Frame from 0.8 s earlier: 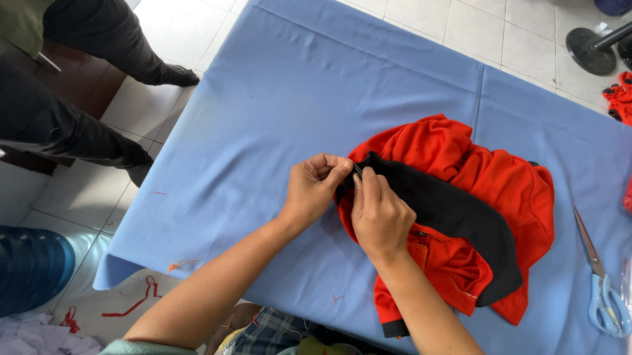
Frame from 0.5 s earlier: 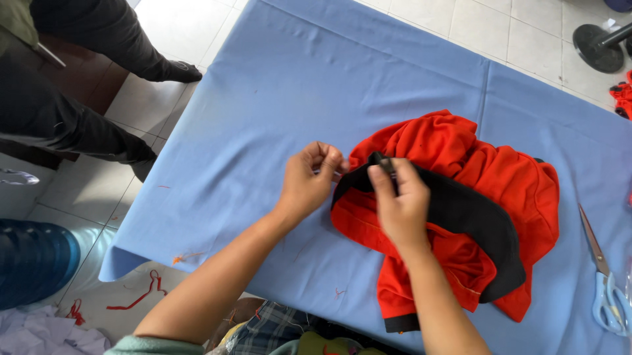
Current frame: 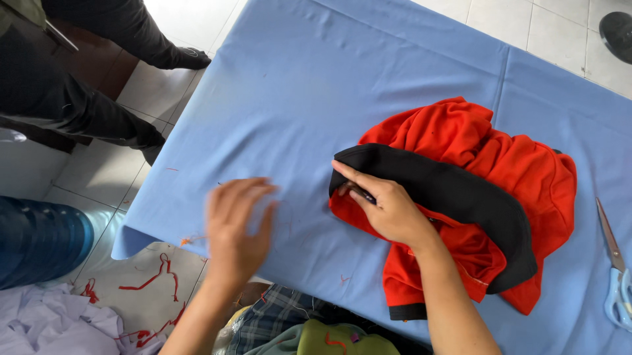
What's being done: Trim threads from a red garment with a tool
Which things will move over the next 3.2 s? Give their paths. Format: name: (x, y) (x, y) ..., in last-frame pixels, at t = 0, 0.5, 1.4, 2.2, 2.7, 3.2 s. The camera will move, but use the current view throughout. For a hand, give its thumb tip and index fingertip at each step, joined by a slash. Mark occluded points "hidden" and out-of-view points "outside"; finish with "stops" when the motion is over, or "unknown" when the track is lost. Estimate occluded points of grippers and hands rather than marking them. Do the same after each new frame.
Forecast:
small black thread snips: (362, 193) (427, 247) (403, 273) (486, 230) (468, 215) (516, 206)
left hand: (271, 198)/(273, 189) (303, 207)/(311, 212) (317, 206)/(318, 206) (357, 156)/(347, 162) (420, 203)/(417, 180) (399, 180)/(404, 186)
right hand: (350, 191)/(328, 158) (398, 256)/(398, 231) (425, 250)/(398, 246) (460, 211)/(454, 206) (445, 201)/(440, 199) (498, 194)/(501, 188)

